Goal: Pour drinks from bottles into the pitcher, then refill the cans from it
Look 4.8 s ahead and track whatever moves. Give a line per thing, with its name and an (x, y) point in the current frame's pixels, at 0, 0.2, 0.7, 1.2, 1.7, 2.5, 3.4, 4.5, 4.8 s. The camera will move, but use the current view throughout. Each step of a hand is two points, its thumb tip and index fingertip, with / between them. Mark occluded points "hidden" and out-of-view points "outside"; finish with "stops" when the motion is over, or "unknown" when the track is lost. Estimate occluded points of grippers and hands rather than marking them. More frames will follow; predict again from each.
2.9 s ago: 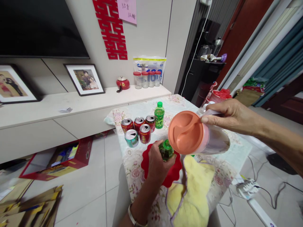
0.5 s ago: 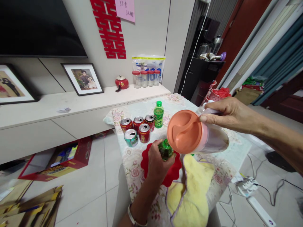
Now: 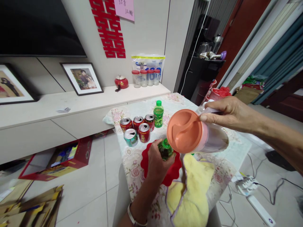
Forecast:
clear pitcher with orange lid: (199, 133) (199, 133) (200, 134) (199, 134) (198, 134) (193, 134) (191, 129) stops
right hand: (199, 123)/(215, 123) (200, 122)/(212, 124) (199, 121)/(212, 124) (200, 121)/(211, 124) (199, 123)/(213, 124) (201, 118)/(216, 125) (206, 120)/(204, 127) (188, 154)/(190, 149) (187, 152)/(189, 150)

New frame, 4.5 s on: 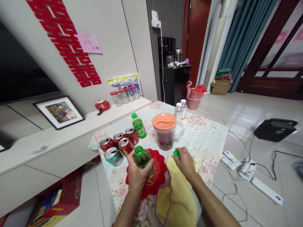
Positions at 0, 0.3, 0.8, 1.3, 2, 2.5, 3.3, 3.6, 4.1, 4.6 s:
green bottle cap: (176, 153) (176, 154) (170, 163) (150, 149) hidden hidden hidden hidden (137, 149) (136, 148)
right hand: (174, 155)/(175, 150) (172, 153)/(175, 151) (170, 167)/(168, 160) (151, 152)/(147, 144) (137, 155)/(134, 157) (136, 154)/(136, 152) unknown

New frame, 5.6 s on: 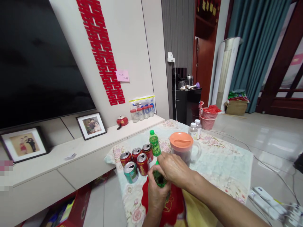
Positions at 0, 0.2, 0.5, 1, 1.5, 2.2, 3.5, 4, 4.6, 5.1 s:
right hand: (157, 165)/(160, 165) (157, 167)/(158, 164) (158, 167)/(158, 166) (159, 167)/(158, 167) (160, 165)/(157, 166) (158, 168)/(158, 168) (158, 166)/(161, 166) (162, 167)/(158, 171) (163, 168)/(159, 169) (155, 166)/(161, 164)

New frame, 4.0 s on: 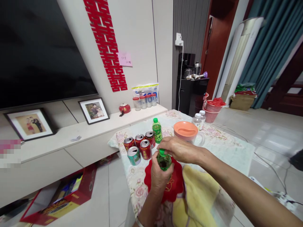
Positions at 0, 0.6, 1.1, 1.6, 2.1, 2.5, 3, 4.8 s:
right hand: (167, 153)/(162, 156) (167, 153)/(163, 154) (159, 151)/(165, 150) (167, 152)/(164, 154) (166, 153)/(161, 154) (164, 152)/(158, 149) (161, 156)/(155, 148) (163, 154)/(158, 149)

